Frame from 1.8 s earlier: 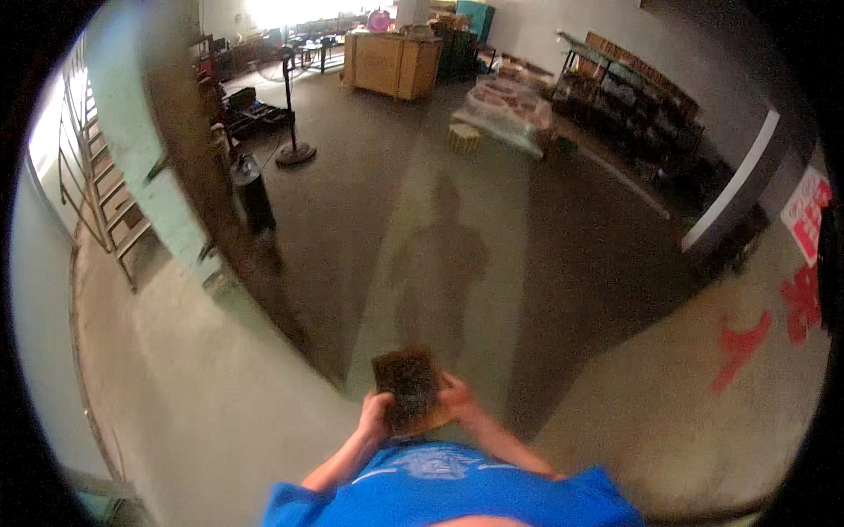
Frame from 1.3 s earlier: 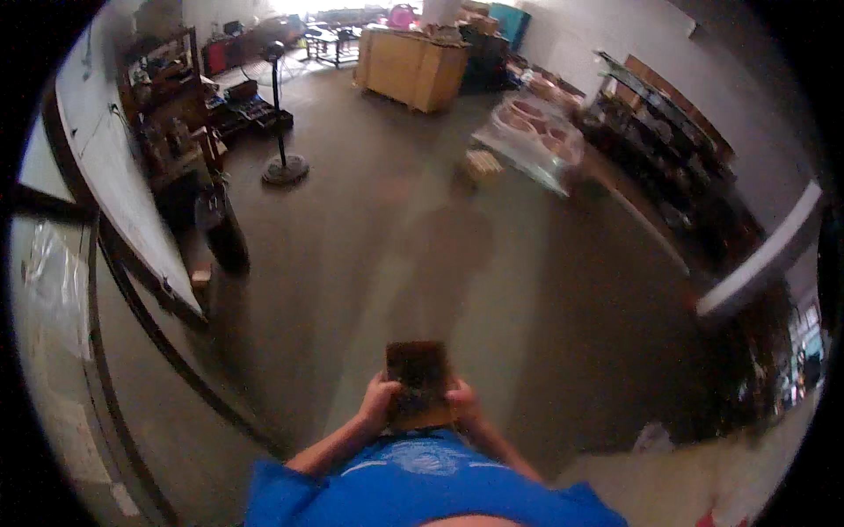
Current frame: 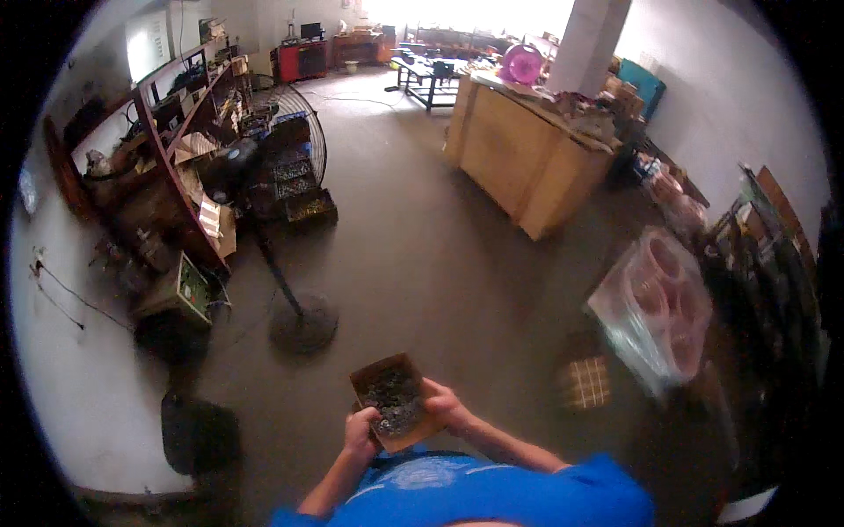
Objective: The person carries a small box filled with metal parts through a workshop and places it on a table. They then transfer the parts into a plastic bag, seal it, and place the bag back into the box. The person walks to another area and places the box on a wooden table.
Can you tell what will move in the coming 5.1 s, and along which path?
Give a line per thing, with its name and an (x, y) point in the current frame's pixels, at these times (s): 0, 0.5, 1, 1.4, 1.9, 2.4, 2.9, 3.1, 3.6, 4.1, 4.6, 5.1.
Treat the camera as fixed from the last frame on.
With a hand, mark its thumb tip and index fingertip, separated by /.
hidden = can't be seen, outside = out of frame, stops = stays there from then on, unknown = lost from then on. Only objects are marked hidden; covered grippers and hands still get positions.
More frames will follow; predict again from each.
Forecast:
cardboard box of metal parts: (396, 401) (428, 197) (408, 133) (403, 97) (388, 75) (377, 63) (368, 51) (363, 49) (361, 45) (367, 40) (373, 39) (379, 34)
left hand: (380, 411)/(381, 406) (414, 198)/(416, 196) (399, 135)/(402, 138) (395, 99)/(396, 101) (374, 81)/(376, 84) (354, 91)/(352, 92) (345, 87)/(345, 91) (345, 83)/(345, 86) (335, 63)/(334, 65) (344, 63)/(344, 64) (351, 41)/(351, 42) (360, 29)/(361, 29)
right hand: (425, 403)/(407, 380) (445, 192)/(435, 192) (420, 126)/(412, 127) (411, 92)/(408, 95) (396, 74)/(392, 75) (382, 61)/(380, 64) (373, 49)/(371, 52) (367, 48)/(365, 49) (366, 43)/(364, 46) (370, 38)/(370, 41) (376, 37)/(376, 40) (382, 33)/(382, 35)

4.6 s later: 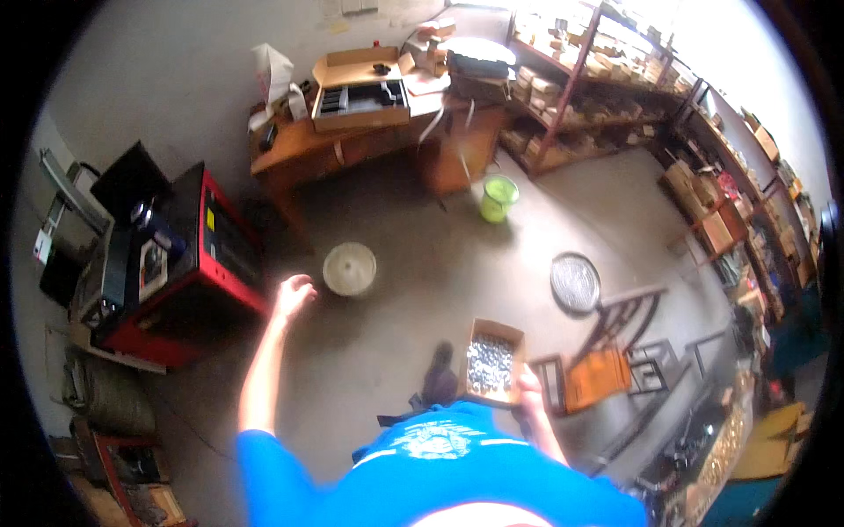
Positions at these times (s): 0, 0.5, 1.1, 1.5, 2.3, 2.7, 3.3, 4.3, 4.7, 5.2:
cardboard box of metal parts: (493, 362) (480, 178) (501, 123) (510, 99) hidden hidden (507, 142) (540, 244) (568, 249) (508, 339)
small clear plastic bag: hidden hidden hidden (419, 16) (417, 28) (412, 14) (474, 11) (608, 195) (586, 251) (510, 349)
left hand: (309, 284)/(311, 278) (340, 104)/(345, 102) (404, 24)/(406, 24) (412, 14)/(418, 11) (416, 23)/(418, 24) (411, 7)/(412, 8) (486, 17)/(489, 18) (614, 182)/(614, 185) (588, 245)/(585, 251) (520, 353)/(508, 368)
right hand: (522, 375)/(509, 360) (504, 183)/(495, 179) (517, 120)/(519, 128) (522, 91)/(525, 106) unknown

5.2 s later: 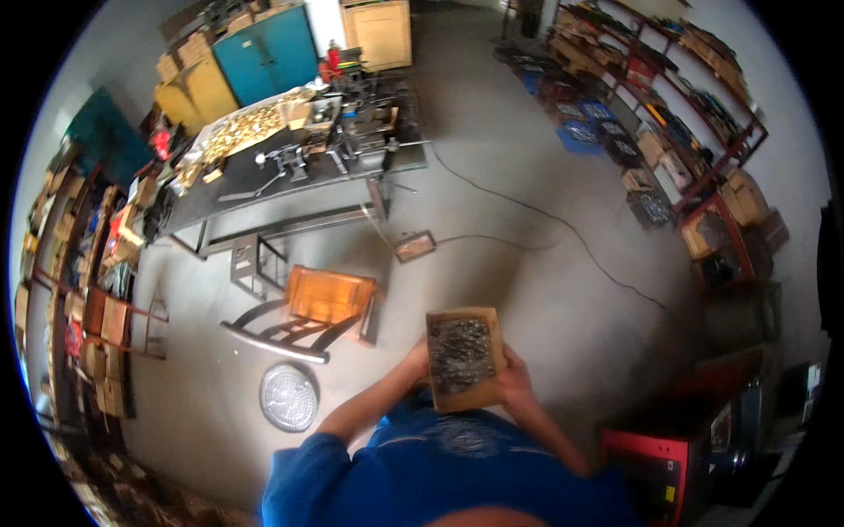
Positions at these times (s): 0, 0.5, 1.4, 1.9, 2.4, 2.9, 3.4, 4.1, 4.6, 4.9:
cardboard box of metal parts: (464, 357) (573, 282) (713, 248) (727, 224) (729, 212) (735, 202) (736, 194) (738, 196) (738, 194) hidden
small clear plastic bag: (460, 348) (600, 274) hidden hidden (736, 221) (740, 208) (740, 197) (741, 199) (742, 199) hidden
left hand: (448, 340)/(461, 332) (581, 276)/(590, 278) unknown
right hand: (483, 377)/(489, 340) (590, 298)/(605, 277) (713, 263)/(717, 260) (732, 242)/(733, 237) (753, 226)/(750, 219) (745, 205)/(744, 200) (743, 202)/(739, 198) (746, 200)/(742, 195) stops

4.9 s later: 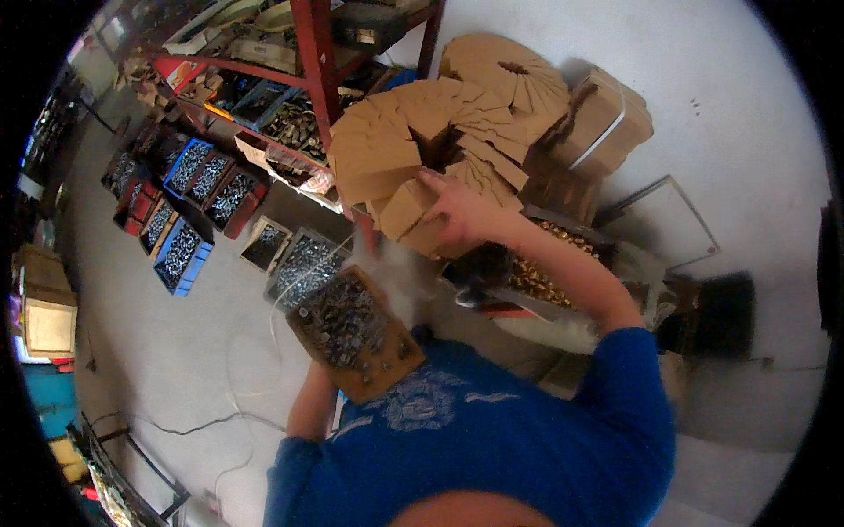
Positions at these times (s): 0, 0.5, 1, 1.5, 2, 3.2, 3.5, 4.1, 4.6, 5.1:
cardboard box of metal parts: hidden hidden hidden hidden hidden hidden hidden (640, 428) (647, 444) (602, 484)
small clear plastic bag: hidden hidden hidden hidden hidden hidden hidden (641, 439) (647, 449) (673, 430)
empty brown cardboard box: (410, 211) (388, 208) (385, 198) (316, 162) (593, 379) (629, 454) (652, 436) stops
right hand: (443, 240)/(423, 222) (424, 240)/(410, 217) (392, 239)/(384, 222) (370, 218)/(348, 198) (610, 431)/(609, 412) (614, 456)/(626, 451) (637, 445)/(646, 437) (641, 470)/(656, 464) (646, 459)/(644, 456) (593, 491)/(589, 491)

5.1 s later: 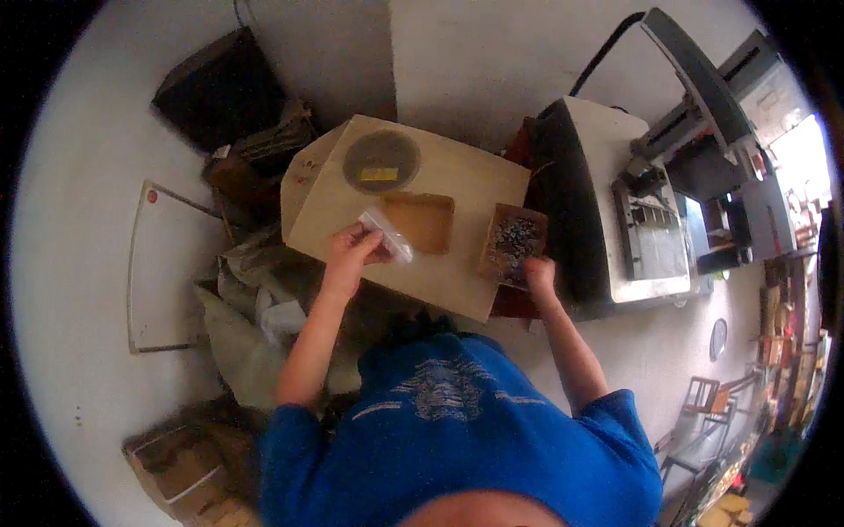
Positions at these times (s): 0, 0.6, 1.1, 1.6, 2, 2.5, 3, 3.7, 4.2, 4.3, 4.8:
cardboard box of metal parts: (513, 245) (479, 220) (479, 220) (479, 220) (479, 220) (479, 220) (479, 220) (479, 220) (482, 229) (483, 232) (490, 241)
small clear plastic bag: (386, 236) (400, 238) (415, 284) (418, 275) (418, 252) (421, 254) (416, 241) (399, 210) (413, 208) (417, 207) (424, 226)
left hand: (377, 231)/(384, 229) (400, 241)/(402, 239) (414, 265)/(425, 260) (417, 251)/(422, 257) (414, 243)/(409, 242) (407, 252)/(406, 237) (390, 239)/(399, 232) (381, 210)/(385, 205) (397, 210)/(403, 203) (399, 210)/(405, 202) (397, 235)/(404, 230)
right hand: (526, 260)/(527, 258) (456, 280)/(441, 251) (448, 303)/(427, 282) (454, 302)/(436, 282) (458, 279)/(440, 262) (455, 260)/(441, 242) (453, 261)/(444, 247) (486, 275)/(474, 250) (497, 286)/(501, 279) (500, 289)/(504, 282) (522, 298)/(530, 292)

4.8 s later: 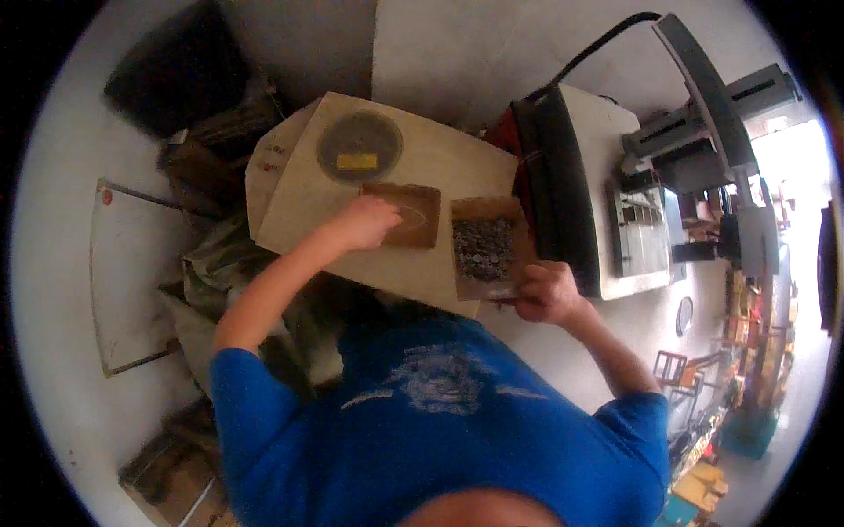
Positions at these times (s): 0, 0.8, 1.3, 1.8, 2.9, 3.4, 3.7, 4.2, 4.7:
cardboard box of metal parts: (489, 246) (422, 247) (416, 239) (416, 235) (412, 221) stops
left hand: (379, 231)/(386, 225) (391, 239)/(407, 233) (380, 241)/(398, 233) (399, 238)/(402, 233) (400, 241)/(401, 226) (400, 244)/(401, 228) (403, 242)/(409, 228) (401, 242)/(407, 227) (406, 236)/(419, 205)
right hand: (520, 303)/(527, 297) (472, 295)/(483, 292) (465, 285)/(470, 275) (472, 272)/(476, 262) (470, 249)/(476, 239) (473, 249)/(479, 240) (477, 242)/(482, 233) (472, 241)/(481, 230) (470, 236)/(480, 227)

